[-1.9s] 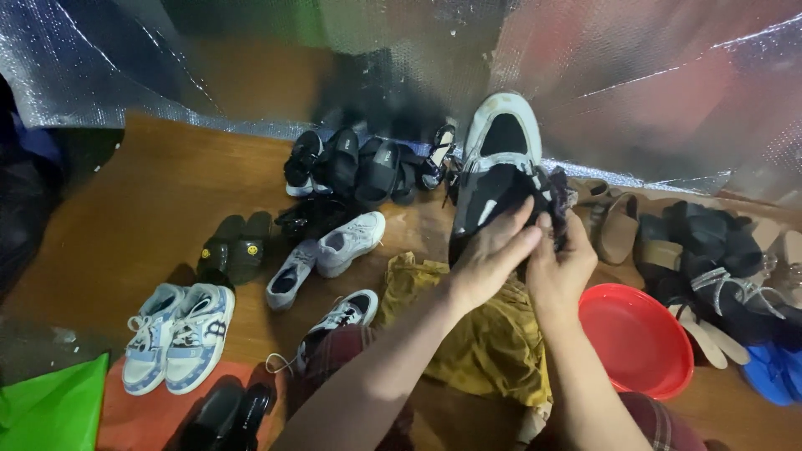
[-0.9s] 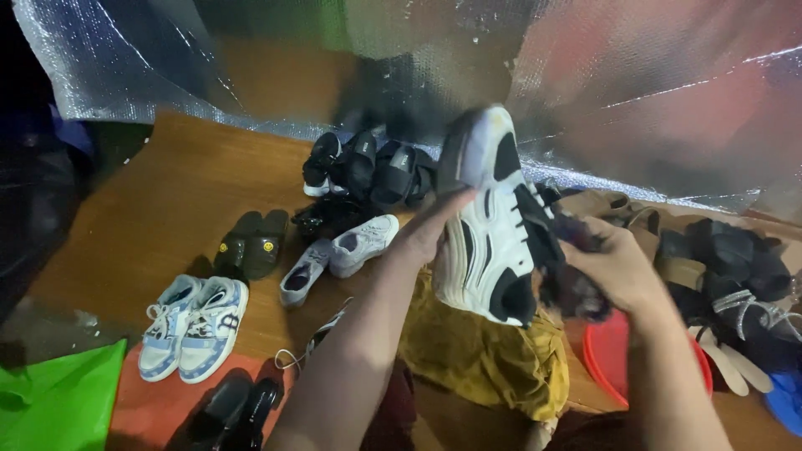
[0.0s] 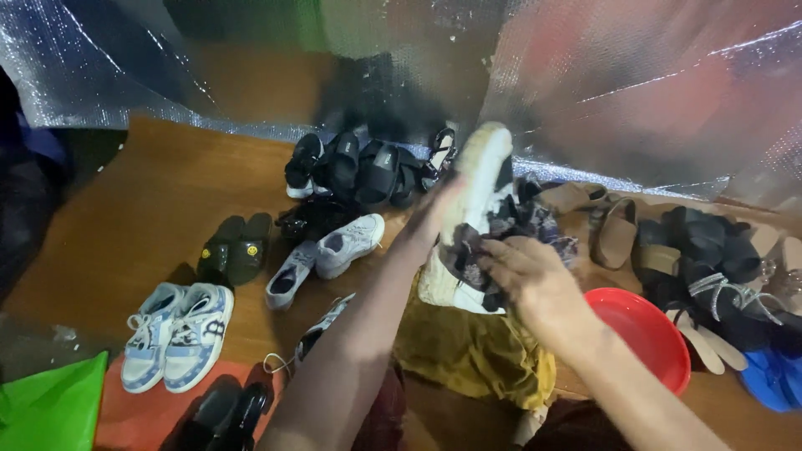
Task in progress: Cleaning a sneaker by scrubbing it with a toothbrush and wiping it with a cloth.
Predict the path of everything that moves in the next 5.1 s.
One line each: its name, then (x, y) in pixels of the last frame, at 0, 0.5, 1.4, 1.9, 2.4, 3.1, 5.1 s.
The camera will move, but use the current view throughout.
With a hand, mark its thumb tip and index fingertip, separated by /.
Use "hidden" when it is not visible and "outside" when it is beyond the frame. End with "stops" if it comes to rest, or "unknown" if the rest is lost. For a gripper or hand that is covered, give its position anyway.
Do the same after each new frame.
white and black chunky sneaker: (476, 213) (474, 206) (466, 221) (468, 222) (456, 209) (468, 205) (454, 212)
dark patterned cloth: (501, 244) (505, 246) (532, 285) (509, 220) (528, 272) (485, 261) hidden
left hand: (464, 177)/(469, 168) (470, 164)/(459, 152) (445, 175)/(458, 176) (432, 166)/(465, 174) (411, 145)/(421, 154) (443, 160)/(460, 159) (424, 147)/(417, 168)
right hand: (505, 270)/(482, 249) (464, 277)/(453, 257) (550, 296)/(532, 274) (503, 248)/(494, 228) (530, 286)/(525, 269) (479, 300)/(495, 266) unknown

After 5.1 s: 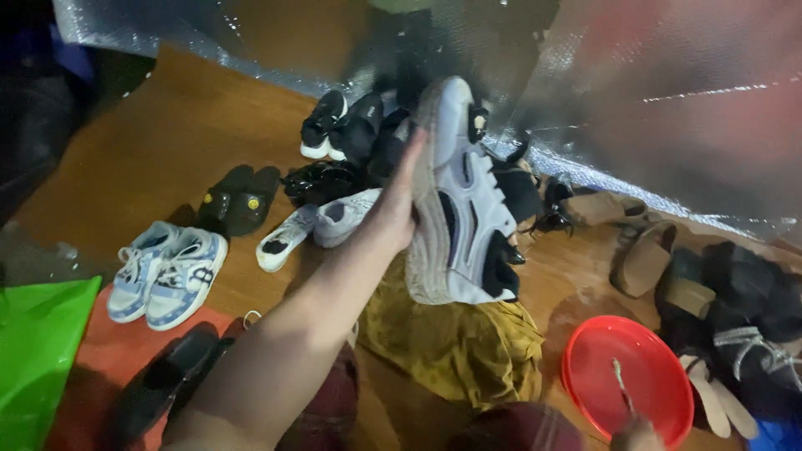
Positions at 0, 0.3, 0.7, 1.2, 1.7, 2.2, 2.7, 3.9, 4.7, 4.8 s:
white and black chunky sneaker: (460, 200) (460, 204) (448, 206) (466, 222) (460, 221) (476, 210) (481, 193) (475, 231) (468, 224) (462, 225)
toothbrush: hidden (587, 399) (628, 311) (540, 177) (537, 176) (549, 192) (537, 213) (547, 201) (506, 219) (506, 211)
left hand: (432, 121)/(432, 143) (451, 129)/(429, 144) (427, 160)/(435, 149) (482, 188)/(448, 154) (489, 198)/(455, 151) (488, 222)/(447, 154) (487, 227)/(447, 142) (517, 218)/(495, 156) (481, 161)/(489, 168) (476, 155)/(483, 171)

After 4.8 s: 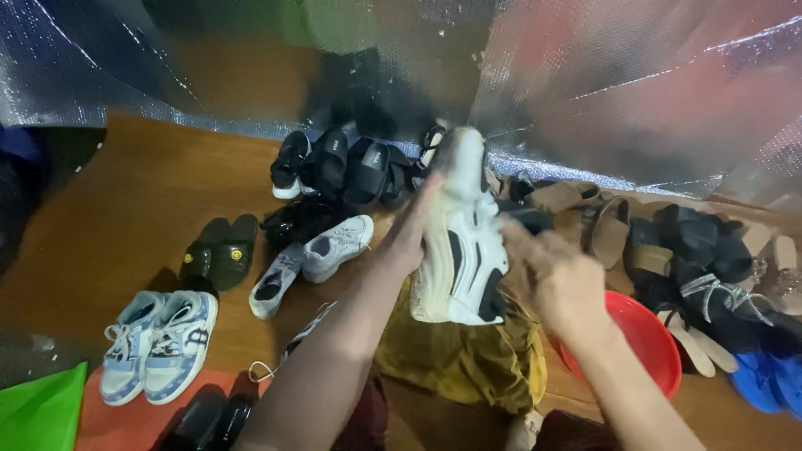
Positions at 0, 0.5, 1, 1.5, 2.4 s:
white and black chunky sneaker: (459, 232) (472, 242) (474, 242) (465, 233) (477, 245)
toothbrush: (494, 213) (515, 197) (514, 217) (499, 238) (524, 192)
left hand: (464, 168)/(465, 181) (463, 182)/(477, 180) (455, 184)/(469, 179) (439, 159)/(452, 172) (456, 185)/(482, 180)
right hand: (516, 252)/(500, 226) (542, 233)/(528, 203) (541, 255)/(527, 225) (531, 268)/(525, 262) (549, 232)/(543, 206)

